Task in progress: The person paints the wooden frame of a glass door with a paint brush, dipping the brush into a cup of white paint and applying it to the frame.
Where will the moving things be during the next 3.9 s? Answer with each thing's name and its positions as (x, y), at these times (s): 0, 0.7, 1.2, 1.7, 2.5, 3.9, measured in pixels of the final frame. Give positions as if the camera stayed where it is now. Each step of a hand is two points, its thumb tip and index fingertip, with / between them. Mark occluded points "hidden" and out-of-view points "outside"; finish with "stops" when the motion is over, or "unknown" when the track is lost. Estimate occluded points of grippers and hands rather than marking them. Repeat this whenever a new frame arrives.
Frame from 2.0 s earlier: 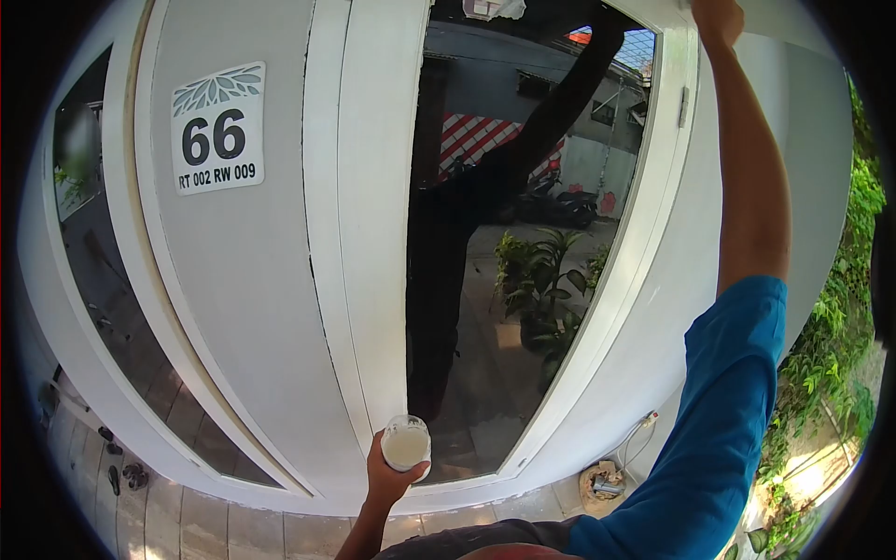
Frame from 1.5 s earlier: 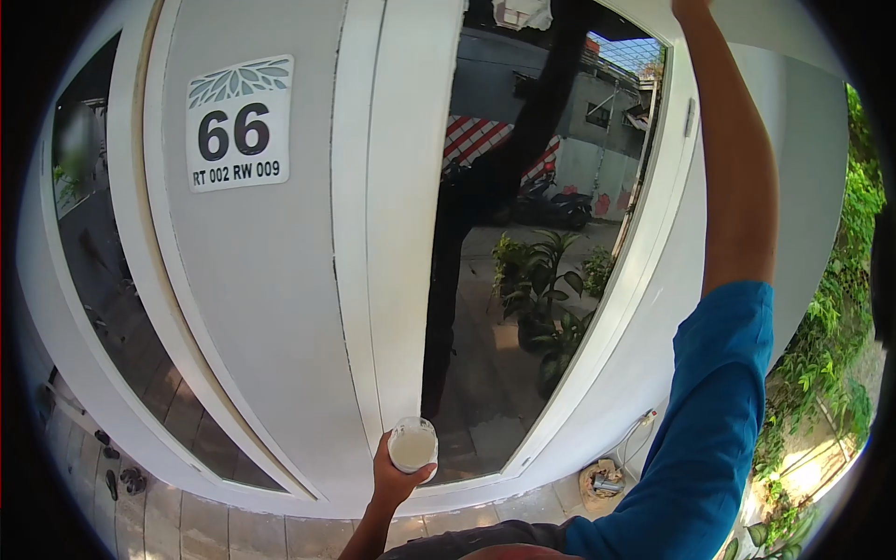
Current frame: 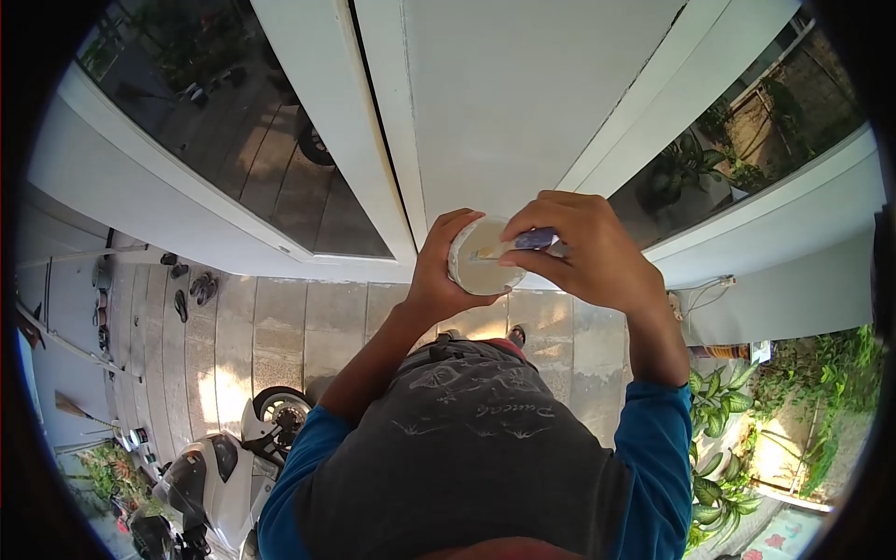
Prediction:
clear plastic cup of white paint: (484, 258) (465, 254) (464, 248) (474, 245) (476, 243) (578, 220)
paint brush with purple handle: (512, 245) (483, 242) (489, 242) (504, 229) (515, 238) (818, 127)
left hand: (504, 294)/(480, 216) (488, 292)/(460, 215) (485, 288)/(456, 212) (488, 281)/(461, 212) (497, 278)/(474, 217) (591, 255)/(575, 201)
right hand: (512, 252)/(516, 233) (475, 261)/(479, 240) (477, 255)/(491, 238) (499, 224)/(512, 215) (499, 244)/(509, 230) (839, 163)/(830, 154)

